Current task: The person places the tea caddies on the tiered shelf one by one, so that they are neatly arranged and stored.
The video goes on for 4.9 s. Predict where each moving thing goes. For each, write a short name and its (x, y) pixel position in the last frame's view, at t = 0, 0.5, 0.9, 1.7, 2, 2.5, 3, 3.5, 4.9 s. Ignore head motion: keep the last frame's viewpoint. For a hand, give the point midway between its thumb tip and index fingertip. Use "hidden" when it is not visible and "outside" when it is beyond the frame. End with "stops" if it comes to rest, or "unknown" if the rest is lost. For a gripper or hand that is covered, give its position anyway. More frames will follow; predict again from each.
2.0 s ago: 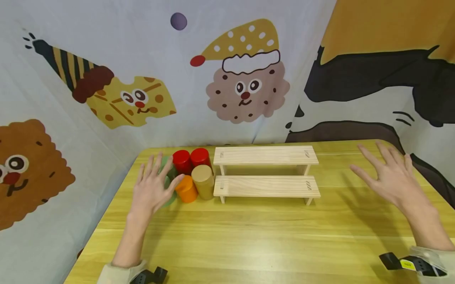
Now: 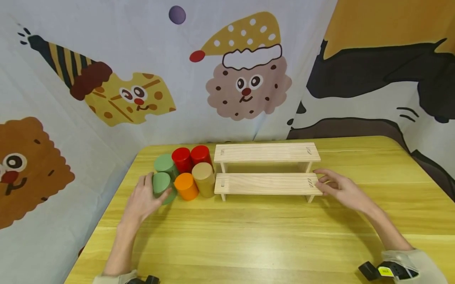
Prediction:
green tea caddy: (164, 188) (163, 187) (162, 181) (161, 167) (165, 163) (188, 162) (216, 163) (242, 167) (292, 169)
left hand: (161, 181) (160, 181) (160, 176) (159, 162) (164, 159) (189, 157) (220, 158) (247, 163) (296, 166)

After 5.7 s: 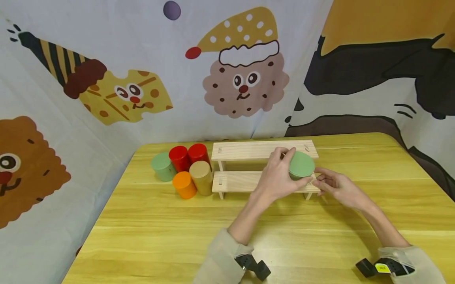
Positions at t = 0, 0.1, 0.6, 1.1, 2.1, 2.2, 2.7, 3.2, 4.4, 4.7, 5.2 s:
left hand: (305, 164) (306, 164) (308, 167) (307, 163) (277, 156) (273, 156) (258, 157) (239, 158) (192, 168) (186, 173) (186, 179)

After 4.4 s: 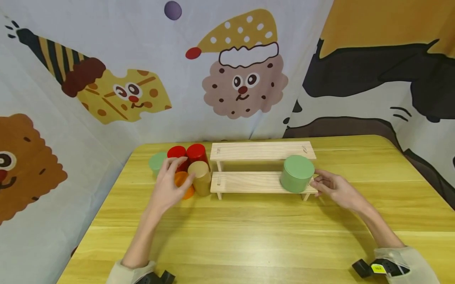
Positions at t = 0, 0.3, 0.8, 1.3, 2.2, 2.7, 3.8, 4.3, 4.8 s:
orange tea caddy: (183, 184) (183, 184) (182, 185) (182, 184) (172, 169) (174, 162) (219, 162) (239, 166) (253, 169)
left hand: (191, 168) (184, 173) (184, 179) (185, 180) (175, 167) (176, 159) (225, 160) (245, 164) (260, 167)

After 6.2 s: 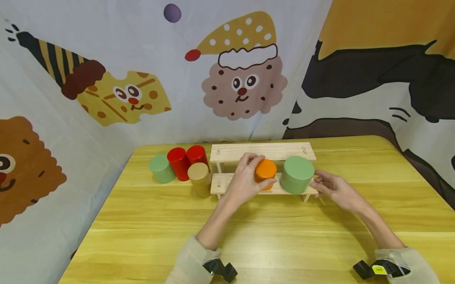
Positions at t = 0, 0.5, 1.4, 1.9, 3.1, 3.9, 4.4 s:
gold tea caddy: (200, 180) (200, 180) (200, 180) hidden (200, 178) (196, 171) (204, 167)
left hand: (271, 170) (270, 167) (241, 162) (220, 164) (203, 172) (200, 166) (208, 162)

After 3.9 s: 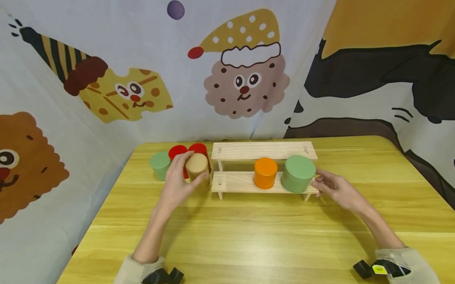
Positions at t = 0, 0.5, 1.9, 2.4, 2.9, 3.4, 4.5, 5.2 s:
gold tea caddy: (198, 169) (206, 165) (234, 167) stops
left hand: (201, 163) (210, 160) (239, 158) (234, 155) (215, 147) (196, 149) (162, 159) (161, 161)

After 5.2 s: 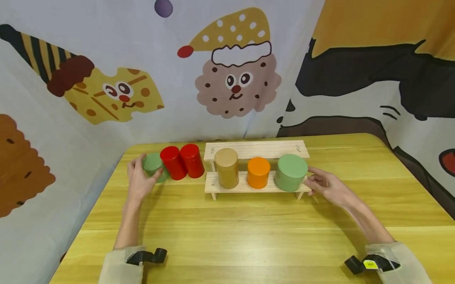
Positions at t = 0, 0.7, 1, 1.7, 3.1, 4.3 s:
green tea caddy: (155, 166) (154, 167) (150, 165) (140, 153) (192, 136) (234, 124)
left hand: (153, 162) (153, 163) (148, 160) (137, 148) (193, 132) (237, 118)

